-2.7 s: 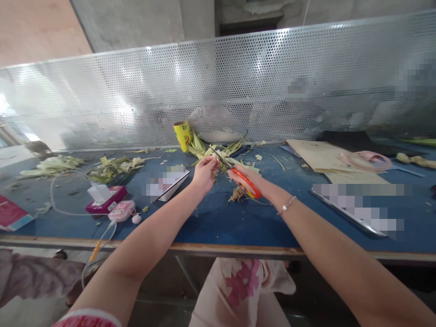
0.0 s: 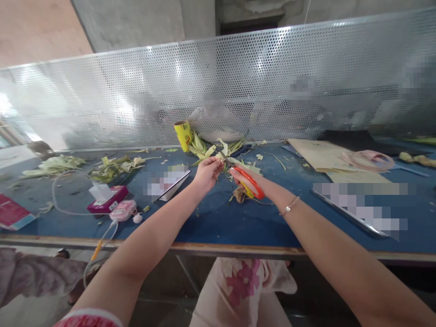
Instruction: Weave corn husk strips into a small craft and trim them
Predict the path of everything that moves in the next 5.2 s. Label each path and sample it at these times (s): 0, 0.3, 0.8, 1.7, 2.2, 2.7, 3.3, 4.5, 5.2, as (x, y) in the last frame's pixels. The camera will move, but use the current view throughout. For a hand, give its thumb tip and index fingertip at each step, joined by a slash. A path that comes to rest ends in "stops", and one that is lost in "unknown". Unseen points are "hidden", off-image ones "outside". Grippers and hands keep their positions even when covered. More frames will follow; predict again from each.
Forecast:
red and yellow handled scissors: (242, 178) (241, 176) (242, 177) (244, 174) (247, 172) (255, 180) (257, 186) stops
small woven corn husk piece: (220, 159) (219, 159) (220, 159) (219, 158) (221, 161) (221, 167) (232, 167) stops
left hand: (224, 160)/(220, 160) (222, 159)/(219, 159) (222, 159)/(219, 159) (221, 158)/(218, 157) (221, 159)/(218, 158) (220, 161)/(218, 160) (233, 166)/(232, 169) stops
right hand: (228, 172)/(230, 176) (226, 176)/(233, 176) (227, 170)/(234, 177) (227, 168)/(233, 175) (230, 164)/(235, 169) (246, 168)/(247, 163) (232, 169)/(228, 164) (233, 168)/(233, 167) (233, 165)/(236, 167)

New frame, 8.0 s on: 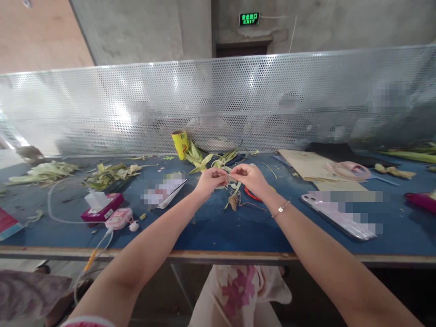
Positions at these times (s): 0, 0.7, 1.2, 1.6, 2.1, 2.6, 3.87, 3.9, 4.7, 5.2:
right hand: (230, 175)/(231, 175) (229, 176)/(230, 176) (230, 176)/(228, 177) (228, 178)/(228, 178) (229, 175)/(233, 174) (229, 177)/(235, 174) (234, 169)/(241, 167) (235, 169)/(242, 166) (230, 172)/(231, 173) (229, 169)/(232, 175)

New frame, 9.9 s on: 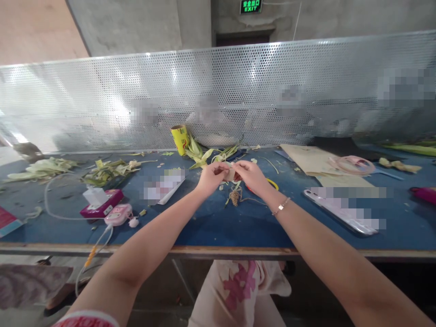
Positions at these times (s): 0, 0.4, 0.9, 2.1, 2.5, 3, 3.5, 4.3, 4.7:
right hand: (230, 163)/(231, 172) (228, 165)/(232, 172) (229, 167)/(232, 171) (229, 169)/(233, 170) stops

